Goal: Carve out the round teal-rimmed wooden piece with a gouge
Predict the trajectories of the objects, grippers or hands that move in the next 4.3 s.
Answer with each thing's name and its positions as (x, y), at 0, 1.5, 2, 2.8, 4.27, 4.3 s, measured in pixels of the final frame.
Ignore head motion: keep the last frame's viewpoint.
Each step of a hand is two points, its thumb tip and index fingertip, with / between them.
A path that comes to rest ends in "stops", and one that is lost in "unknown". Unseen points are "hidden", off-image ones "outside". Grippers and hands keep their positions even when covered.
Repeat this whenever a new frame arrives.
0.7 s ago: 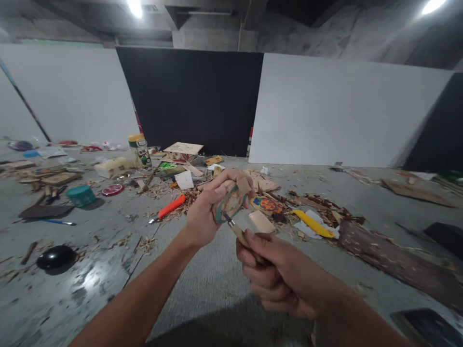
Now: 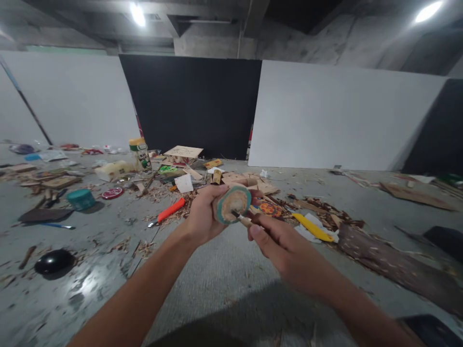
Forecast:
wooden-handled gouge: (247, 223) (239, 228) (235, 230) (240, 224) (242, 230) (242, 230)
left hand: (236, 184)/(263, 183) (217, 180)/(235, 179) (215, 184)/(232, 180) (213, 180)/(231, 175) (225, 185)/(240, 186) (225, 185)/(241, 186)
right hand: (249, 226)/(254, 244) (242, 235)/(247, 254) (234, 236)/(237, 257) (240, 232)/(243, 250) (248, 234)/(251, 253) (247, 234)/(255, 258)

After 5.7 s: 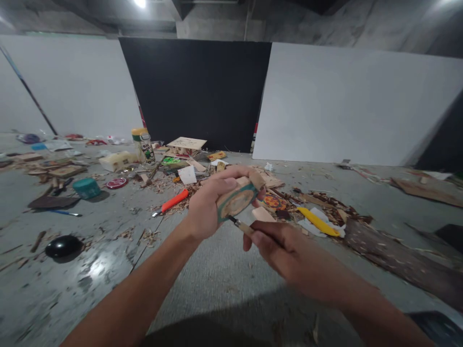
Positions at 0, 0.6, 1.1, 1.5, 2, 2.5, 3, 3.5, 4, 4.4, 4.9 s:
round teal-rimmed wooden piece: (236, 200) (232, 194) (229, 192) (231, 193) (229, 192) (233, 193) (238, 196) (232, 193) (234, 196) stops
wooden-handled gouge: (247, 229) (247, 222) (240, 229) (242, 228) (242, 219) (245, 218) (247, 223) (246, 217) (245, 225) (242, 229) (239, 230)
left hand: (236, 180)/(259, 189) (226, 171)/(246, 174) (233, 181)/(253, 183) (234, 181)/(252, 183) (228, 173)/(244, 179) (229, 172)/(245, 178) (234, 173)/(251, 177) (230, 172)/(243, 173) (234, 175)/(251, 179) (240, 181)/(258, 188) (238, 183)/(257, 190)
right hand: (245, 236)/(247, 256) (250, 228)/(248, 243) (241, 225)/(240, 252) (242, 222)/(242, 249) (242, 228)/(239, 231) (246, 228)/(249, 237) (243, 229)/(250, 242) (251, 225)/(254, 241) (242, 229)/(248, 250) (242, 231)/(254, 254) (238, 228)/(250, 258)

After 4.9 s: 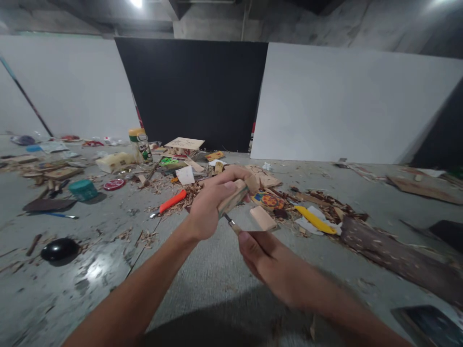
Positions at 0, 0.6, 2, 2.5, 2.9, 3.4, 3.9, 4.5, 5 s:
round teal-rimmed wooden piece: (233, 198) (232, 197) (235, 194) (224, 190) (233, 192) (236, 198) (222, 167) (229, 179) (225, 180)
wooden-handled gouge: (237, 229) (241, 234) (239, 229) (238, 230) (241, 223) (244, 219) (237, 188) (247, 198) (251, 203)
left hand: (234, 183)/(254, 189) (231, 176)/(251, 184) (235, 175)/(259, 184) (212, 167)/(238, 168) (232, 174)/(250, 176) (244, 185)/(258, 189) (218, 150)/(230, 150) (221, 155)/(240, 153) (218, 156)/(233, 153)
right hand: (235, 228)/(248, 257) (237, 227)/(249, 263) (236, 234)/(242, 255) (239, 228)/(250, 259) (236, 229)/(249, 249) (244, 230)/(251, 241) (234, 186)/(240, 205) (252, 205)/(256, 212) (248, 209)/(244, 210)

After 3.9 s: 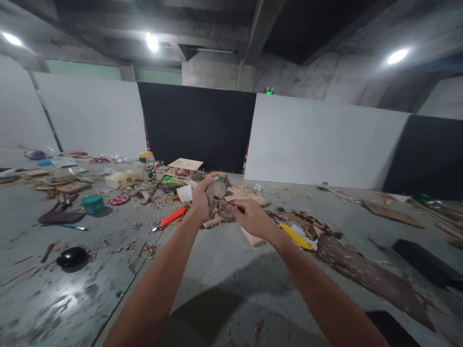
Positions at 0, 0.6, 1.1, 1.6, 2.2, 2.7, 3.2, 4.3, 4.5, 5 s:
round teal-rimmed wooden piece: (218, 191) (222, 200) (219, 201) (211, 199) (217, 204) (211, 198) (211, 201) (216, 205) (214, 203) (209, 200)
wooden-handled gouge: (229, 207) (234, 214) (237, 218) (225, 222) (229, 219) (221, 218) (221, 215) (223, 221) stops
left hand: (215, 178)/(224, 178) (217, 184)/(229, 183) (215, 184)/(226, 182) (208, 184)/(222, 185) (214, 186)/(233, 186) (201, 184)/(219, 182) (207, 179)/(223, 186) (222, 189)/(231, 202) (218, 190)/(227, 197) (207, 183)/(221, 187)
right hand: (226, 205)/(231, 220) (237, 220)/(240, 224) (235, 222)/(232, 223) (227, 215)/(216, 218) (233, 222)/(226, 226) (222, 219)/(219, 219) (230, 223)/(218, 219) (229, 226)/(220, 229) (226, 223)/(220, 223) (222, 216)/(216, 219)

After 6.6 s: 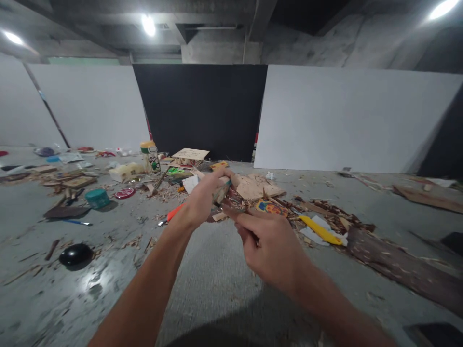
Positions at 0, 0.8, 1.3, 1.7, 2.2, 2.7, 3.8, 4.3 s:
round teal-rimmed wooden piece: (222, 191) (213, 195) (219, 195) stops
wooden-handled gouge: (230, 213) (226, 221) (222, 215) (223, 221) (224, 220) (219, 214) (230, 211) (230, 210)
left hand: (230, 183)/(235, 184) (216, 180)/(232, 183) (225, 181)/(236, 186) (226, 188)/(235, 190) (220, 182)/(235, 185) (227, 185)/(231, 194) (227, 182)/(234, 183) (228, 185)/(234, 188)
right hand: (247, 229)/(222, 218) (230, 218)/(215, 208) (239, 230)/(216, 212) (223, 227)/(210, 215) (226, 222)/(214, 209) (236, 227)/(213, 217) (238, 221)/(225, 226) (239, 221)/(226, 229)

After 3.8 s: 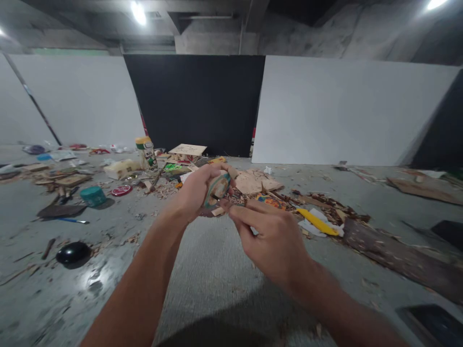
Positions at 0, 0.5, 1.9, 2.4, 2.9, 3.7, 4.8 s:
round teal-rimmed wooden piece: (216, 190) (217, 191) (223, 187) (217, 185) (247, 182) (249, 181) (241, 179)
wooden-handled gouge: (230, 205) (230, 205) (235, 211) (243, 201) (273, 181) (272, 174) (266, 190)
left hand: (226, 176)/(234, 177) (227, 179)/(234, 182) (219, 168)/(236, 170) (214, 162)/(232, 172) (239, 167)/(248, 156) (262, 181)/(249, 167) (263, 186)/(260, 170)
right hand: (239, 214)/(225, 221) (239, 215)/(226, 223) (235, 203)/(212, 207) (247, 210)/(237, 203) (249, 182)/(244, 189) (274, 180)/(264, 178) (270, 196)/(257, 189)

